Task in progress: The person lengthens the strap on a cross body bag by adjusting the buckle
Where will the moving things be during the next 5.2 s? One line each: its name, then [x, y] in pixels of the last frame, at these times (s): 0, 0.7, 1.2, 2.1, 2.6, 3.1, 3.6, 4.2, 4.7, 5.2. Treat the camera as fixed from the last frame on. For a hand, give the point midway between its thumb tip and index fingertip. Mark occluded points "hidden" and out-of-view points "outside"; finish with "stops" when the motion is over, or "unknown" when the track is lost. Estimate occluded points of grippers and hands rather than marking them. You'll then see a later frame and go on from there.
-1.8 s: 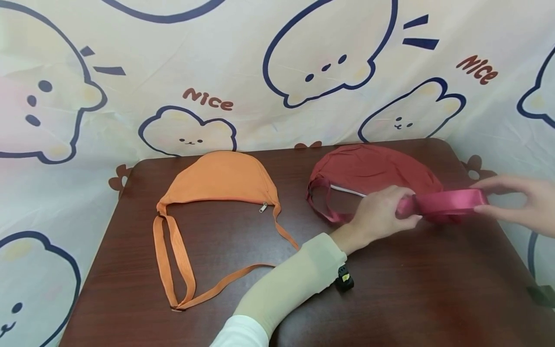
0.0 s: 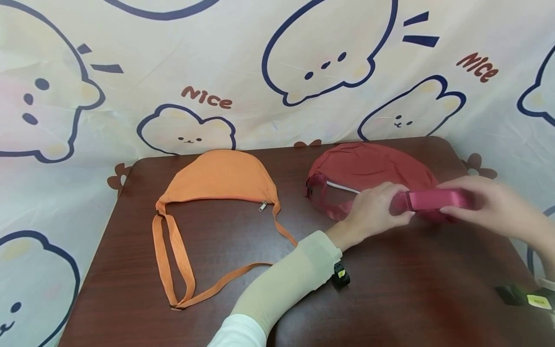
left hand: [405, 203] [394, 200] [393, 200] [396, 205] stops
right hand: [431, 203] [467, 200] [485, 203] [453, 192] [413, 198] [417, 215] [424, 208] [424, 206] [423, 203] [439, 199]

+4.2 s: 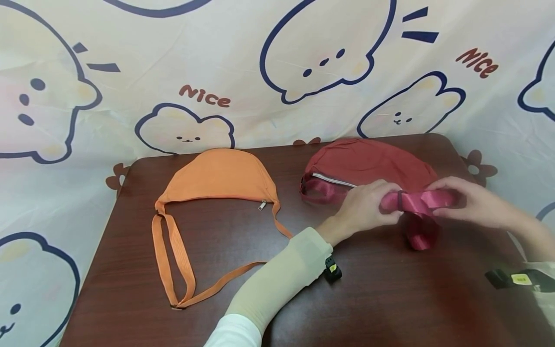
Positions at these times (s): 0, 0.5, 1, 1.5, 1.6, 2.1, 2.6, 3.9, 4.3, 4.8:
right hand: [424, 204] [423, 201] [439, 196] [447, 197] [449, 197] [457, 197] [460, 196] [465, 196] [467, 197] [462, 202]

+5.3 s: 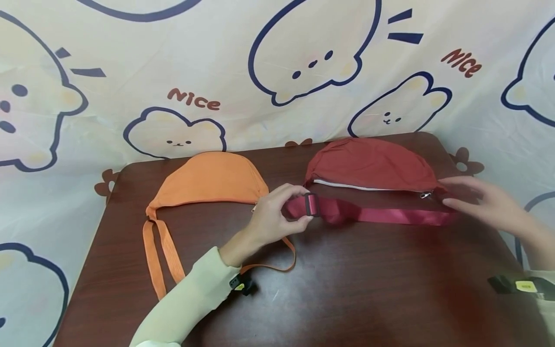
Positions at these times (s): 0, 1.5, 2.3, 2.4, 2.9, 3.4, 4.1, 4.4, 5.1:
left hand: [303, 207] [325, 205] [316, 207] [314, 206] [312, 199] [314, 199] [318, 197] [311, 197] [315, 195]
right hand: [434, 194] [332, 203] [332, 201] [332, 201] [334, 199] [332, 198] [323, 198] [326, 194] [322, 197]

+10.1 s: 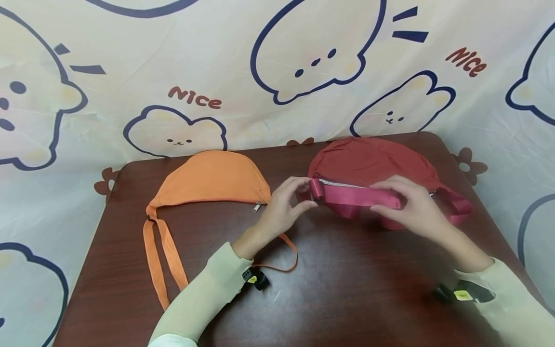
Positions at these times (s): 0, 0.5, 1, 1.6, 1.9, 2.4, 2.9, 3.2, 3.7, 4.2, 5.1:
left hand: [309, 194] [310, 195] [310, 197] [309, 196] [309, 196] [313, 205] [312, 229] [313, 229] [306, 195] [300, 171] [301, 180]
right hand: [365, 198] [383, 202] [391, 206] [392, 205] [392, 205] [388, 208] [382, 236] [378, 241] [379, 238] [360, 244] [339, 265]

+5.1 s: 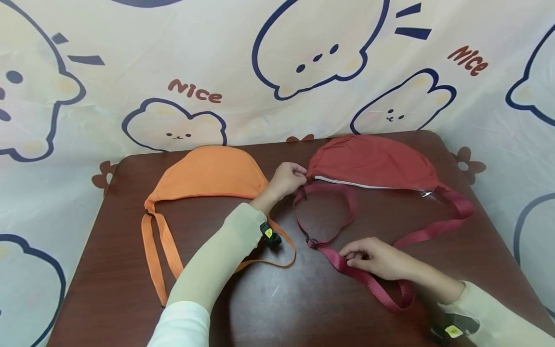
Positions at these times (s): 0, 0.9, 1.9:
right hand: [338, 262] [348, 294] [350, 279]

